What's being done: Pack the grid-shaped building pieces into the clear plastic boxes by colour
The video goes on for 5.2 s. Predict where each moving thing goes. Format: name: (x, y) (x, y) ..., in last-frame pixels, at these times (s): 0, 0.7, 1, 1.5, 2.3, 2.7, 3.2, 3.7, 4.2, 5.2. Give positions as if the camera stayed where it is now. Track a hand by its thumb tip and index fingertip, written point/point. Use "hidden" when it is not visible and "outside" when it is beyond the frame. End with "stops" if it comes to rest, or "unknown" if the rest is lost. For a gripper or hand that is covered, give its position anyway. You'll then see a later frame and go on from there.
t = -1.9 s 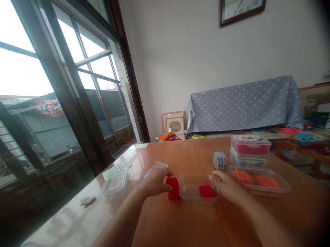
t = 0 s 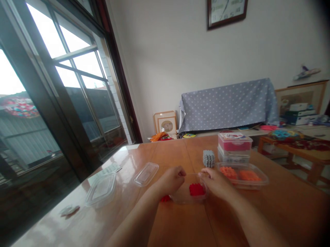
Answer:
red grid building piece: hidden (162, 185) (162, 181) (194, 185) (197, 188) (197, 188) (197, 188) (197, 188) hidden hidden
red grid building piece: hidden hidden hidden (162, 185) (162, 185) (162, 185) (162, 186) (184, 181) (197, 187) (197, 188)
left hand: (181, 180)/(185, 178) (159, 193)/(163, 180) (160, 187)/(163, 176) (194, 194)/(194, 183) (187, 182)/(191, 180) (164, 177)/(166, 172) (158, 193)/(162, 181) (183, 189)/(184, 180) (192, 188)/(194, 182) (158, 194)/(162, 181)

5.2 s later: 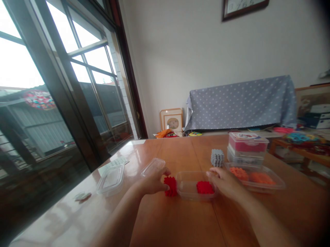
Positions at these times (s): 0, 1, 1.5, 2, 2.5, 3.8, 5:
red grid building piece: (170, 183) (204, 182) (206, 184) (206, 183) (205, 183) (202, 185) hidden
left hand: (166, 188)/(170, 176) (205, 190)/(203, 180) (197, 188)/(197, 191) (198, 186)/(195, 190) (197, 182)/(200, 184) (165, 181)/(167, 175) (167, 188)/(169, 176)
right hand: (208, 173)/(209, 170) (208, 170)/(209, 171) (209, 170)/(210, 169) (209, 170)/(210, 169) (208, 170)/(210, 169) (205, 169)/(205, 163) (176, 185)/(172, 168)

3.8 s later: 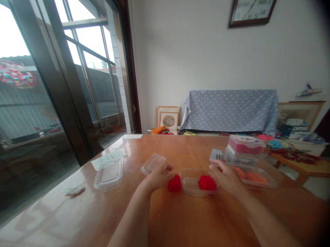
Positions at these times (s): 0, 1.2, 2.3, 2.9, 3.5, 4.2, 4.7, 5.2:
red grid building piece: (174, 182) (175, 175) (207, 179) (204, 178) stops
red grid building piece: hidden hidden (174, 180) (175, 180) (171, 176) (190, 174) (192, 182) (191, 183)
left hand: (172, 177)/(173, 171) (174, 183)/(176, 172) (176, 178)/(176, 168) (172, 186)/(175, 174) (170, 181)/(172, 173) (179, 176)/(179, 164) (174, 175)/(175, 169) (172, 181)/(173, 173)
right hand: (211, 166)/(209, 161) (185, 181)/(180, 164) (214, 182)/(207, 171) (205, 182)/(201, 176) (202, 175)/(198, 168) (194, 179)/(190, 169) (194, 185)/(193, 181) (195, 179)/(190, 180)

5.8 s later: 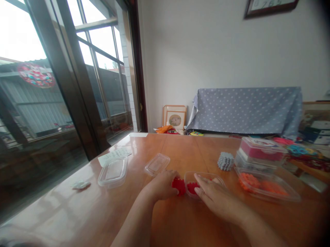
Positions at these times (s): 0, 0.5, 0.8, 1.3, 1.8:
red grid building piece: (178, 185) (177, 178) (188, 179) (197, 182) (197, 187)
left hand: (177, 192)/(180, 182) (174, 183)/(177, 176) (185, 188)/(188, 177) (184, 177)/(184, 167) (183, 177)/(182, 169)
right hand: (197, 189)/(193, 176) (200, 181)/(197, 168) (195, 189)/(190, 171) (204, 188)/(198, 178) (202, 189)/(196, 179)

